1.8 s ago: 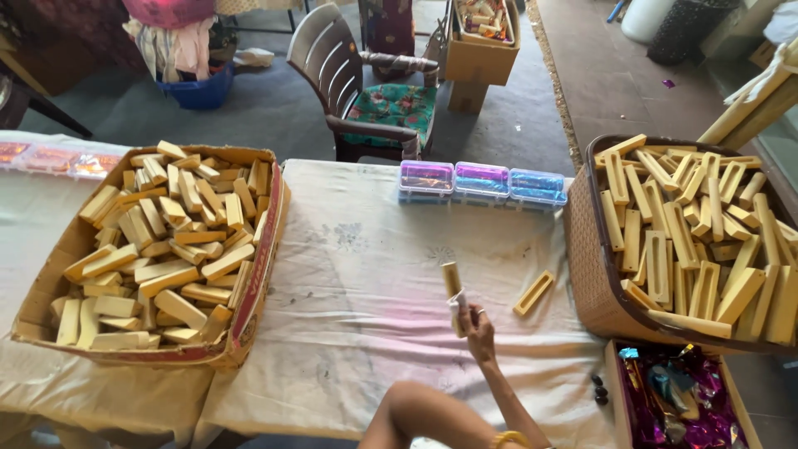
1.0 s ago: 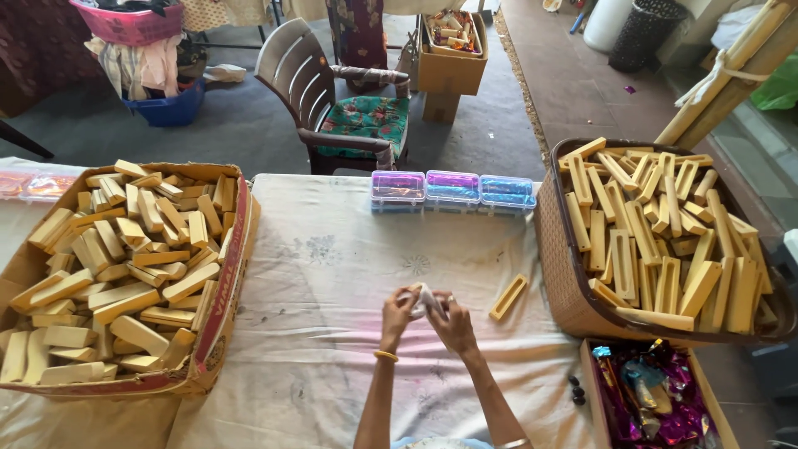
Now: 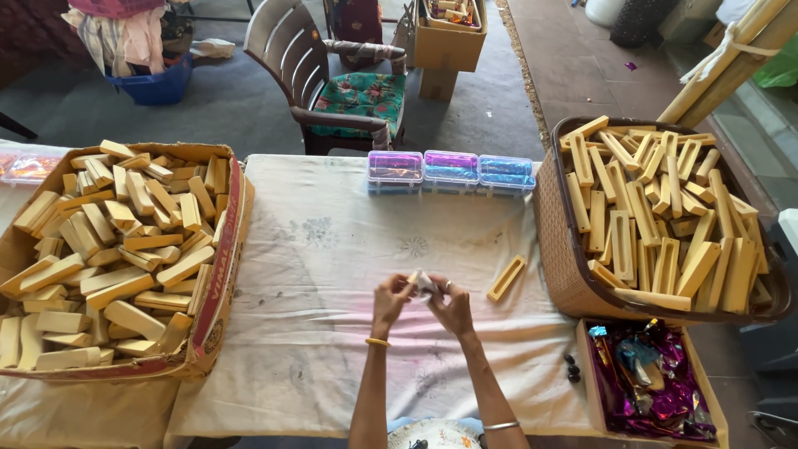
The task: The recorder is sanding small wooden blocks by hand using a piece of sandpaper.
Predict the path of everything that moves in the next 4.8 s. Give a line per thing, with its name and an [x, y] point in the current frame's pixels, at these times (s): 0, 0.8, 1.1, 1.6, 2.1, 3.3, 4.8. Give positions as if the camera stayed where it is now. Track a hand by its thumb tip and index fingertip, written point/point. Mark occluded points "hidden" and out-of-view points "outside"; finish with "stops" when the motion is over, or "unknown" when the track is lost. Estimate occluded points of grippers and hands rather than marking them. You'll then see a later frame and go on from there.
slotted wooden block: [414, 282] [413, 283] [409, 281] [409, 280] [407, 282] [394, 277] [399, 277]
whitish piece of sandpaper: [425, 284] [420, 283] [427, 292] [422, 287] [420, 284] [414, 294] [381, 308]
left hand: [415, 280]/[412, 278] [412, 279]/[414, 276] [387, 270]/[387, 267] [402, 278]/[402, 272] [404, 283]/[404, 276] [376, 268]/[380, 262] [393, 286]/[402, 272]
right hand: [428, 293]/[427, 274] [423, 289]/[425, 274] [430, 297]/[429, 284] [425, 292]/[428, 278] [422, 291]/[423, 277] [421, 290]/[420, 273] [392, 305]/[384, 297]

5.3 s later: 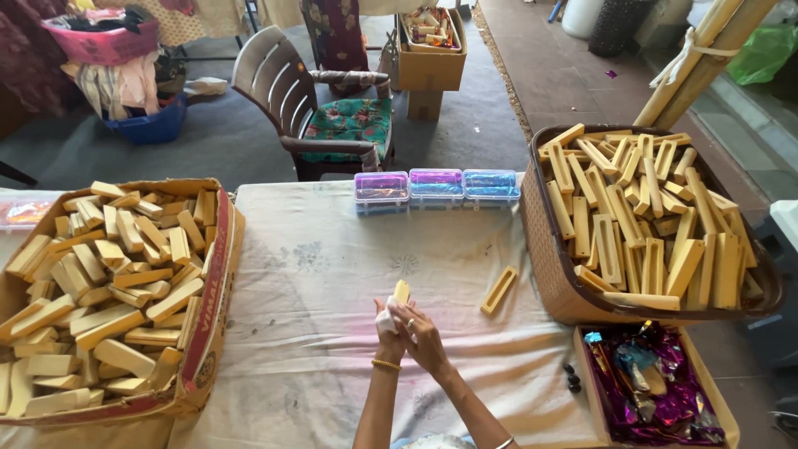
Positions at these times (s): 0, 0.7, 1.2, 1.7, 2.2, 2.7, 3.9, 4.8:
slotted wooden block: [400, 299] [400, 318] [413, 319] [412, 317] [426, 298] [434, 293] [430, 321] [413, 285]
whitish piece of sandpaper: [387, 319] [411, 287] [420, 291] [425, 291] [412, 316] [426, 300] [455, 306] [415, 304]
left hand: [374, 299]/[404, 291] [376, 297]/[410, 299] [392, 299]/[422, 299] [390, 302]/[421, 303] [389, 305]/[418, 306] [410, 304]/[428, 301] [429, 337]/[427, 322] [387, 300]/[414, 293]
right hand: [400, 317]/[396, 303] [401, 307]/[405, 286] [419, 306]/[414, 292] [417, 307]/[418, 286] [407, 315]/[406, 303] [419, 315]/[422, 291] [464, 299]/[451, 299] [404, 330]/[397, 307]

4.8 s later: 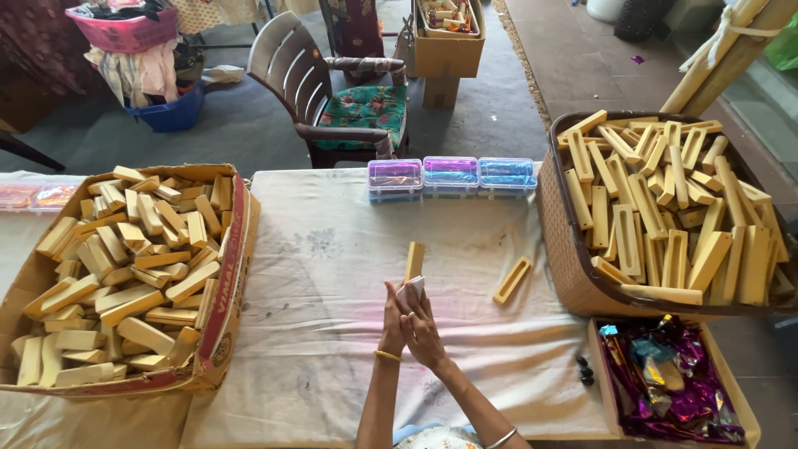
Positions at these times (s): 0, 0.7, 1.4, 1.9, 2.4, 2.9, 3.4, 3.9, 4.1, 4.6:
slotted wooden block: [414, 269] [429, 275] [433, 276] [420, 304] [426, 307] [437, 310] [432, 313] [421, 316] [423, 312] [430, 313]
whitish piece of sandpaper: [415, 288] [425, 286] [437, 293] [437, 312] [437, 332] [470, 307] [458, 309] [420, 311] [430, 322] [437, 314]
left hand: [389, 285]/[416, 278] [405, 297]/[425, 298] [427, 293]/[433, 281] [399, 285]/[397, 274] [415, 296]/[411, 283] [416, 303]/[411, 303] [417, 308]/[407, 302] [418, 314]/[417, 302] [418, 310]/[418, 301] [426, 309]/[423, 301]
right hand: [404, 313]/[397, 291] [415, 309]/[414, 285] [432, 298]/[431, 283] [441, 300]/[426, 318] [433, 319]/[429, 333] [471, 298]/[464, 300] [456, 306]/[457, 304] [425, 314]/[426, 295] [433, 319]/[433, 307] [427, 312]/[437, 298]

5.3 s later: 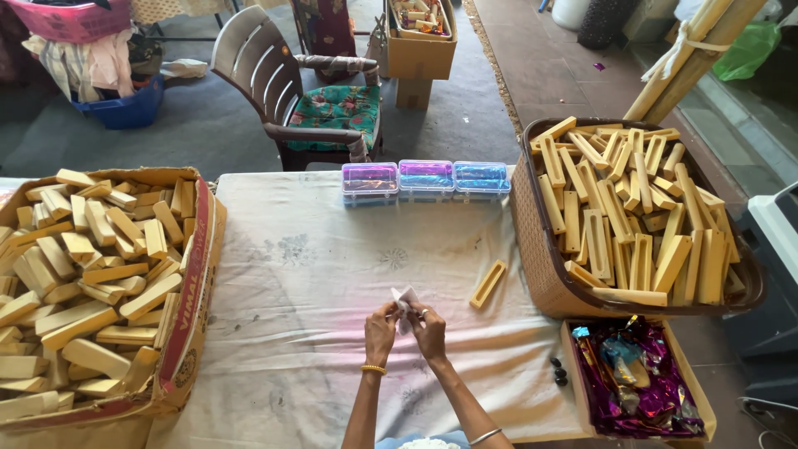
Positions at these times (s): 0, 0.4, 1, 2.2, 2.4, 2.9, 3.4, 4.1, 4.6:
slotted wooden block: [401, 307] [404, 311] [404, 308] [399, 312] [404, 314] [400, 314] [411, 326] [416, 333] [416, 326]
slotted wooden block: [487, 284] [487, 284] [487, 284] [487, 284] [487, 284] [487, 284] [487, 284] [487, 284] [468, 325]
whitish piece of sandpaper: [405, 306] [412, 313] [413, 328] [417, 320] [422, 325] [506, 291] stops
left hand: [399, 310]/[398, 302] [396, 309]/[394, 300] [400, 304]/[396, 284] [400, 304]/[387, 305] [397, 302]/[383, 304] [383, 314]/[376, 306] [394, 338]/[389, 330] [404, 340]/[393, 330] [401, 338]/[390, 329]
right hand: [409, 314]/[411, 301] [411, 315]/[411, 304] [417, 320]/[415, 311] [417, 321]/[418, 310] [429, 320]/[428, 312] [488, 308]/[515, 300] [472, 295]/[484, 289] [474, 305]/[484, 279] [466, 350]/[469, 348]

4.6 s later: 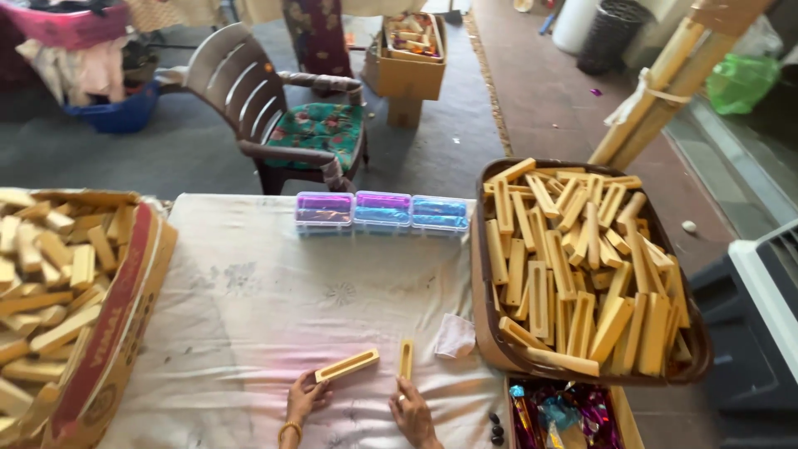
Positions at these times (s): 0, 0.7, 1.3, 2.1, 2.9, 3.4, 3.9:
slotted wooden block: [347, 365] [334, 365] [337, 358] [330, 364] [312, 348] [312, 357] hidden
slotted wooden block: [405, 367] [397, 375] [391, 363] [339, 342] [333, 333] [327, 346] [335, 348]
left hand: [327, 378]/[319, 367] [312, 377]/[309, 366] [315, 374]/[310, 361] [321, 374]/[313, 360] [319, 384]/[294, 358] [300, 378]/[293, 362] [307, 381]/[304, 367]
right hand: [390, 398]/[395, 395] [377, 394]/[398, 371] [384, 379]/[394, 371] [350, 356]/[350, 339] [339, 350]/[338, 337] [336, 358]/[329, 341] [345, 356]/[339, 341]

